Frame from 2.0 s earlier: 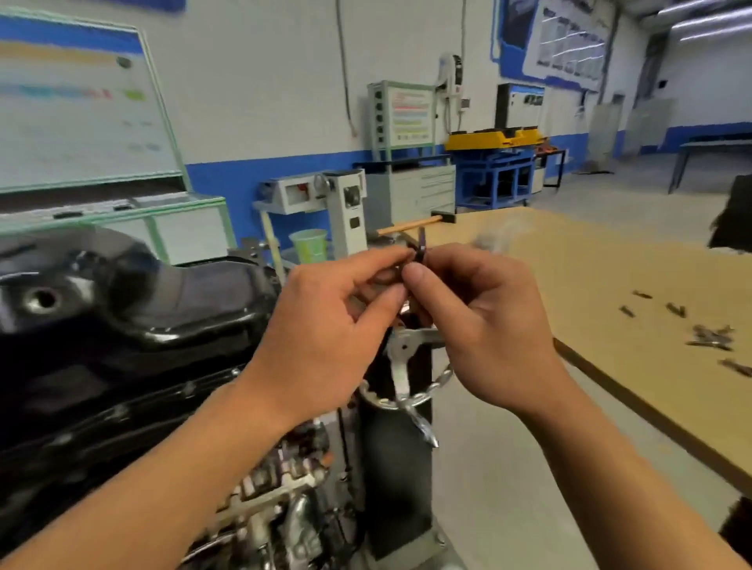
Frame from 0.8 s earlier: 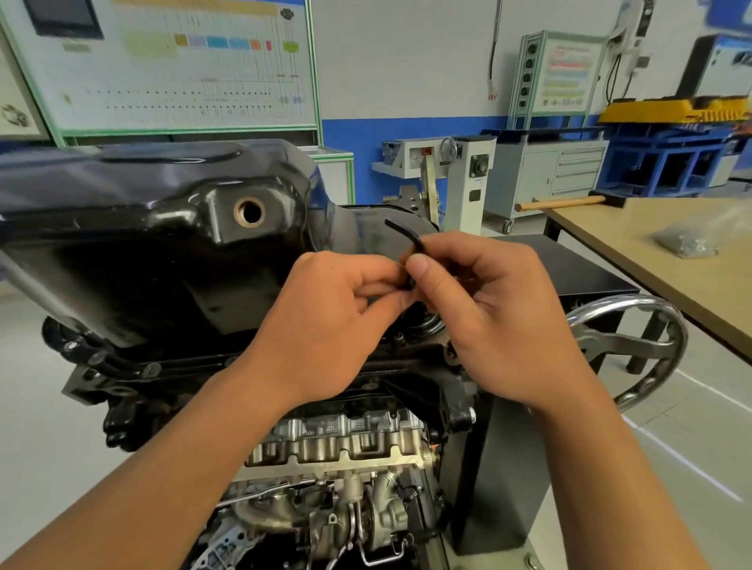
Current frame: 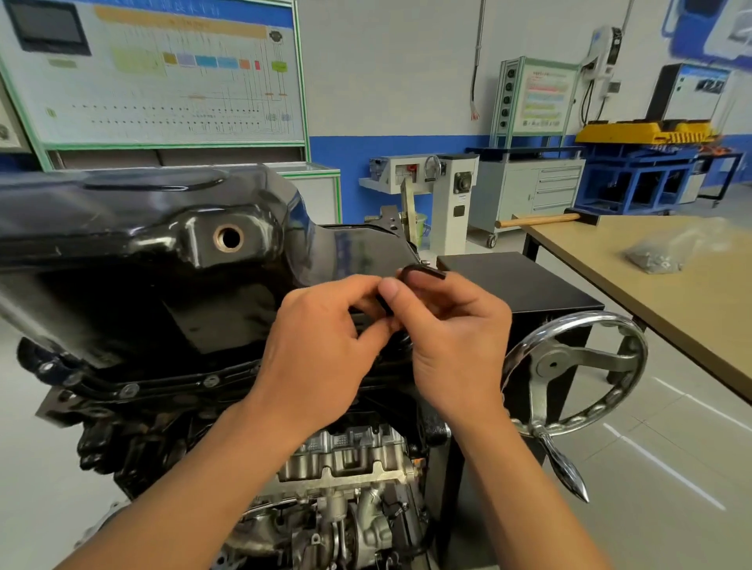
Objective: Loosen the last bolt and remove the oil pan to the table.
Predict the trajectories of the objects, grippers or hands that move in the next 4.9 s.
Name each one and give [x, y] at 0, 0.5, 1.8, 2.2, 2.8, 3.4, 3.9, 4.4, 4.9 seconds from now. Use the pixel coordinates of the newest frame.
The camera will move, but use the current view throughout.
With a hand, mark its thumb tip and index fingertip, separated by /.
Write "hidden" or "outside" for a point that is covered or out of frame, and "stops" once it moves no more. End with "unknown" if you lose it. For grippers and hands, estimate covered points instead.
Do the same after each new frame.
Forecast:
black L-shaped hex key: [397, 282] [392, 277] [384, 281] [391, 278] [381, 280] [391, 286] [396, 290] [391, 279] [385, 276]
left hand: [400, 315]/[407, 298] [389, 303]/[364, 335] [386, 309]/[390, 335] [390, 313]/[394, 340] [387, 308]/[386, 330] [394, 312]/[371, 331] [391, 315]/[394, 321] [393, 318]/[384, 342] [390, 311]/[382, 339]
right hand: [385, 288]/[401, 271] [372, 294]/[383, 287] [374, 296]/[363, 289] [381, 290]/[364, 293] [373, 298]/[369, 289] [371, 301]/[375, 296] [375, 302]/[375, 287] [384, 295]/[370, 289] [377, 289]/[371, 297]

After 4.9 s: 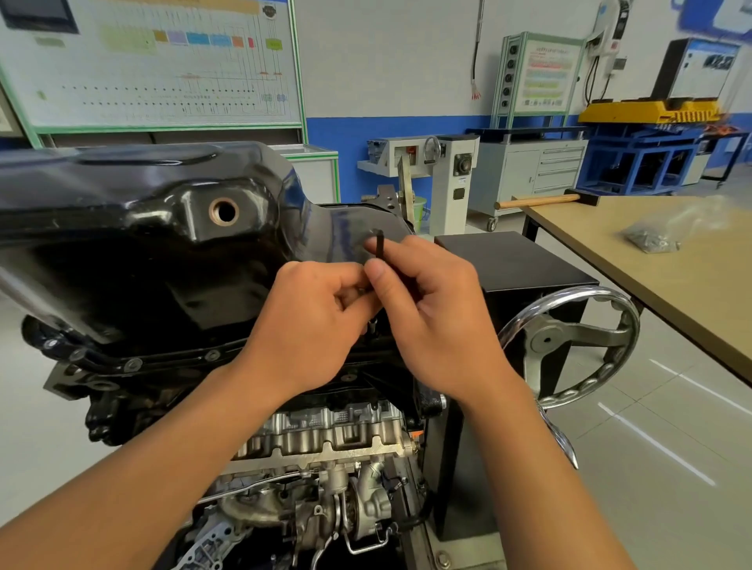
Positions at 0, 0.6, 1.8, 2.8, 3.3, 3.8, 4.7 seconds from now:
black L-shaped hex key: [380, 250] [378, 254] [388, 247] [402, 249] [439, 248] outside outside
small metal bolt: hidden hidden hidden [378, 318] [382, 302] hidden hidden
left hand: [385, 285]/[377, 312] [392, 283]/[364, 309] [391, 285]/[394, 312] [393, 322]/[381, 301] [389, 303]/[396, 308] [715, 343]/[745, 360] outside
right hand: [372, 263]/[366, 271] [364, 271]/[368, 272] [382, 262]/[369, 274] [386, 257]/[384, 266] [438, 230]/[424, 257] outside outside

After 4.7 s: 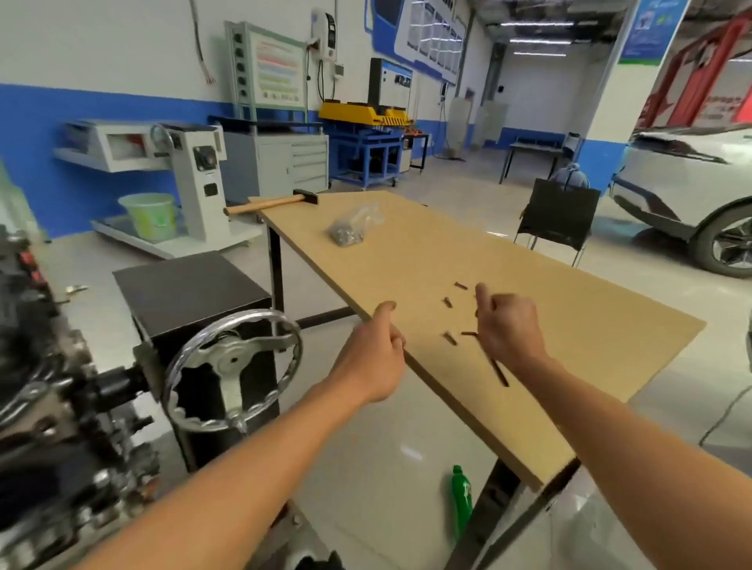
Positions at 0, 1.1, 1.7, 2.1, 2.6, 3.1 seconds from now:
black oil pan: hidden hidden outside [478, 224] [492, 301] [488, 315]
right hand: [478, 284]/[480, 329] outside [13, 213]/[82, 69] [542, 267]/[547, 190] [538, 336]/[543, 284] [528, 342]/[535, 286]

